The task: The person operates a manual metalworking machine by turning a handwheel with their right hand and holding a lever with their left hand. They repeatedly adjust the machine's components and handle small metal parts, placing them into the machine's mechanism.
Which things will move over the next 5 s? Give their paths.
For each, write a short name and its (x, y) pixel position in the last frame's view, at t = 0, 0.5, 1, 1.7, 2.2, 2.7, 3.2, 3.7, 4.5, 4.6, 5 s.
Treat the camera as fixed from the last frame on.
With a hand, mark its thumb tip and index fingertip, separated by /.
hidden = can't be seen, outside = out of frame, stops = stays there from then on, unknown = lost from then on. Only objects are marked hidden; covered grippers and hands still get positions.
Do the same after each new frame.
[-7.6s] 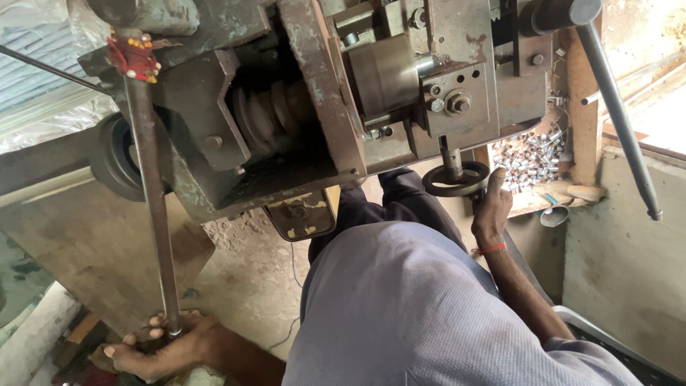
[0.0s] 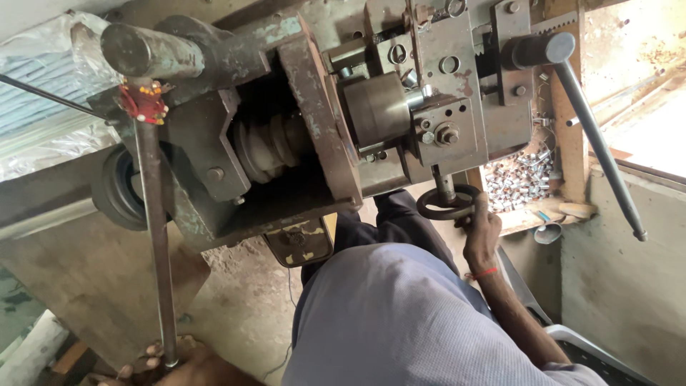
left hand: (151, 361)/outside (152, 366)/outside (142, 375)/outside (172, 349)/outside outside/(108, 370) (104, 383)/(130, 367) outside/(129, 372) (147, 353)/(116, 355) (155, 352)/(123, 377) (140, 364)/(122, 379) (152, 357)/outside
right hand: (484, 197)/(460, 211) (499, 187)/(473, 216) (412, 209)/(418, 210) (445, 203)/(439, 198) (429, 206)/(427, 204) (497, 192)/(468, 211) (487, 192)/(467, 215) (463, 218)/(453, 220) (460, 197)/(455, 196) (427, 205)/(424, 201) (489, 197)/(460, 202)

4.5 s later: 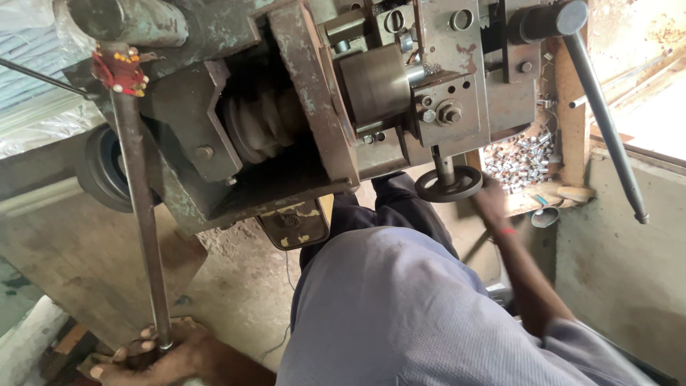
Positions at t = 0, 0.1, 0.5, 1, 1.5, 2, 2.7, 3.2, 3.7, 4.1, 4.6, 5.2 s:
left hand: (148, 332)/(116, 356) (133, 344)/(116, 358) (145, 336)/(100, 367) (146, 336)/(105, 368) (149, 332)/(103, 366) (153, 331)/(111, 372) (106, 368)/(121, 343) (147, 335)/(110, 367) (117, 355)/(97, 363) (149, 328)/(108, 370) (144, 343)/(104, 364) (96, 367)/(121, 349)
right hand: (460, 182)/(455, 181) (426, 189)/(423, 186) (489, 180)/(459, 186) (498, 173)/(474, 204) (441, 188)/(438, 187) (442, 189)/(434, 184) (459, 189)/(452, 210) (497, 172)/(477, 203) (433, 186)/(434, 183) (430, 193)/(425, 186) (465, 191)/(454, 182) (496, 172)/(464, 191)

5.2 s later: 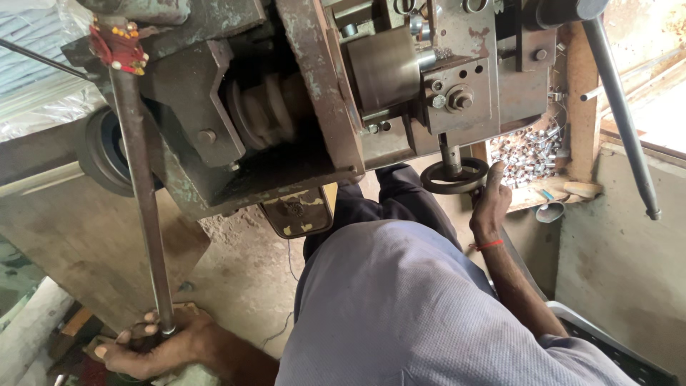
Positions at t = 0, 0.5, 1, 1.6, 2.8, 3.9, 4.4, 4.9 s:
left hand: (96, 355)/(121, 337) (149, 320)/(104, 352) (117, 345)/(110, 333) (155, 316)/(107, 354) (147, 320)/(100, 354) (150, 317)/(106, 347) (147, 320)/(98, 358) (148, 320)/(100, 355)
right hand: (504, 164)/(470, 183) (494, 162)/(468, 180) (470, 194)/(461, 191) (436, 201)/(434, 207) (507, 161)/(485, 193) (421, 197)/(424, 198) (449, 188)/(438, 200) (507, 160)/(482, 190)

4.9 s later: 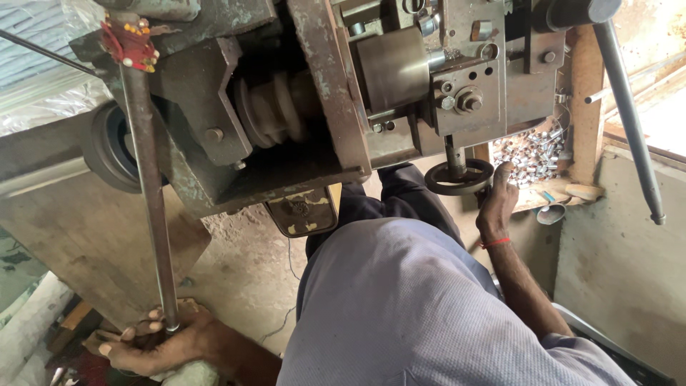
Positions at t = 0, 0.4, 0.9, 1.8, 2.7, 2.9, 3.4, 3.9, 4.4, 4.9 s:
left hand: (152, 316)/(104, 349) (153, 314)/(104, 349) (135, 323)/(100, 346) (146, 315)/(103, 348) (155, 315)/(109, 348) (145, 315)/(101, 346) (162, 313)/(109, 350) (151, 310)/(102, 342) (148, 315)/(105, 348) (155, 315)/(107, 349)
right hand: (512, 163)/(486, 192) (459, 187)/(445, 201) (448, 202)/(438, 207) (443, 194)/(441, 208) (502, 171)/(481, 199) (427, 186)/(429, 189) (436, 185)/(437, 176) (479, 191)/(468, 185) (514, 171)/(475, 175) (520, 166)/(492, 194)

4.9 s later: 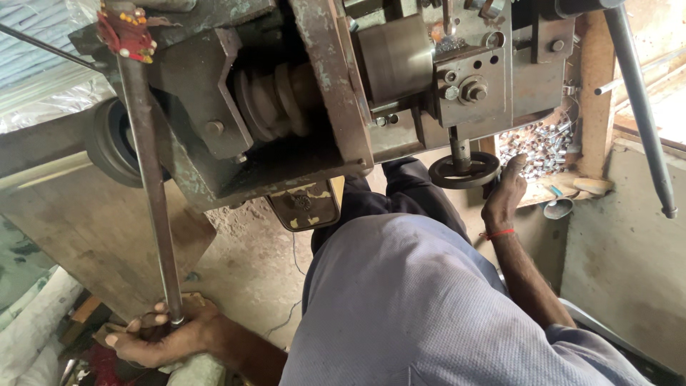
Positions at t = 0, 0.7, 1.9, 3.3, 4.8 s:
left hand: (159, 307)/(113, 340) (147, 312)/(113, 337) (152, 316)/(122, 333) (114, 342)/(126, 318) (159, 315)/(127, 338)
right hand: (526, 159)/(497, 187) (465, 193)/(456, 196) (512, 163)/(476, 175) (442, 179)/(447, 173) (511, 157)/(484, 168)

